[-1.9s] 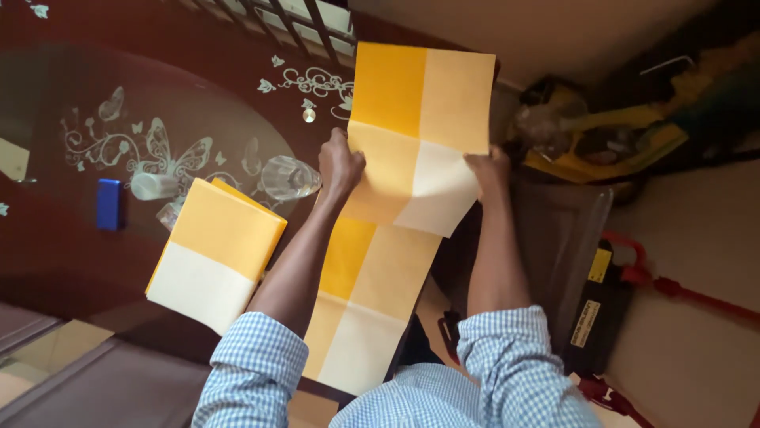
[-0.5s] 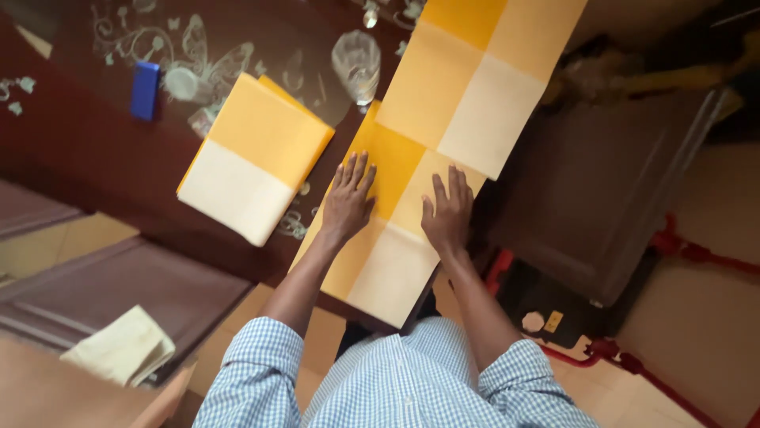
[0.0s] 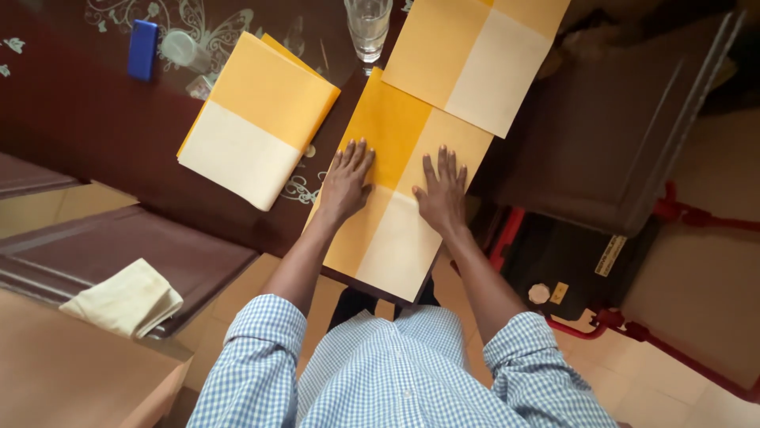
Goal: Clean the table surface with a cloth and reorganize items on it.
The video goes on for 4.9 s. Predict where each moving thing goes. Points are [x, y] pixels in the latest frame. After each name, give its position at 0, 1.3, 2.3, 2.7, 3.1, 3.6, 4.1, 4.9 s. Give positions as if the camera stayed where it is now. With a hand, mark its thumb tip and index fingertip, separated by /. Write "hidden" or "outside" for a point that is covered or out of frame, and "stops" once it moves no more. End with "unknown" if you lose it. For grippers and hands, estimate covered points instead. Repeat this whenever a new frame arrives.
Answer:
left hand: [371, 187]/[372, 149] [360, 183]/[366, 170] [362, 201]/[368, 163] [361, 196]/[367, 165] [407, 161]/[409, 126] [429, 106]/[430, 74] [422, 111]/[425, 79] [413, 120]/[416, 80]
right hand: [414, 189]/[427, 154] [410, 200]/[423, 165] [421, 202]/[425, 163] [420, 200]/[425, 162] [449, 137]/[464, 103] [464, 111]/[477, 80] [461, 116]/[472, 84] [449, 126]/[458, 91]

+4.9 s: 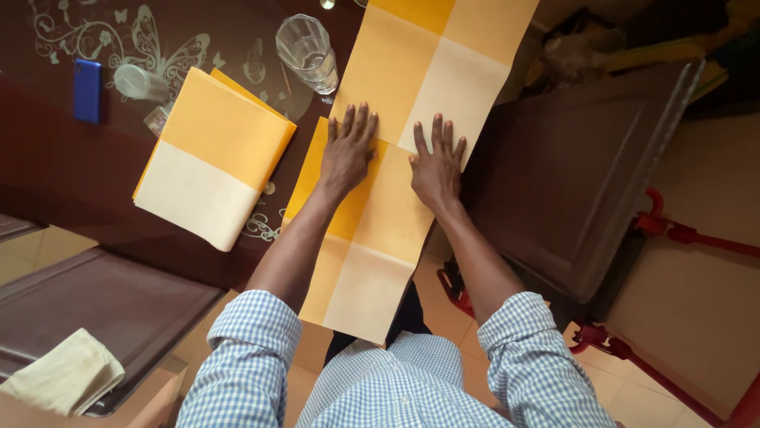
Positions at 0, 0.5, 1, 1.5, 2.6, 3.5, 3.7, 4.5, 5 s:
left hand: [373, 152]/[374, 112] [374, 166]/[370, 123] [357, 212]/[331, 175] [341, 250]/[324, 213] [360, 290]/[337, 257] [350, 293]/[331, 266] [353, 287]/[337, 259] [350, 275]/[338, 245] [343, 273]/[332, 245]
right hand: [411, 158]/[418, 122] [413, 157]/[420, 122] [375, 217]/[378, 182] [368, 244]/[372, 215] [378, 293]/[382, 265] [370, 290]/[368, 262] [368, 285]/[365, 256] [364, 280]/[361, 249] [352, 282]/[345, 251]

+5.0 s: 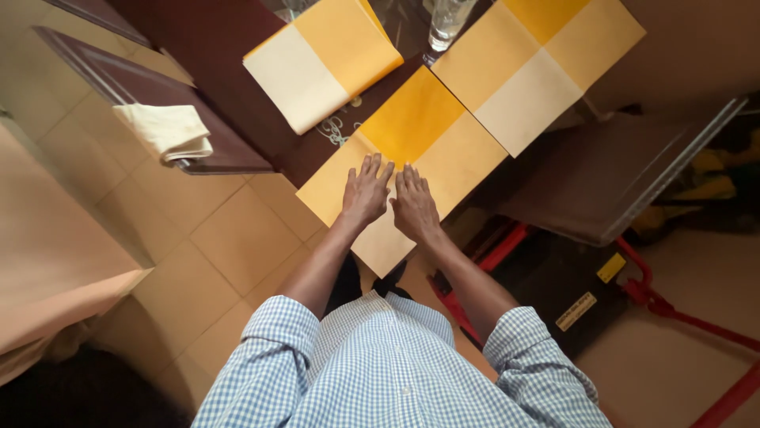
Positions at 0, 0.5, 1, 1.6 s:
yellow and white checkered placemat: [400, 169] [397, 177] [392, 180] [378, 177]
left hand: [388, 191]/[391, 163] [369, 189]/[368, 158] [350, 193]/[346, 160] [312, 164]/[308, 163]
right hand: [394, 200]/[401, 170] [380, 198]/[388, 167] [353, 191]/[361, 158] [323, 180]/[319, 155]

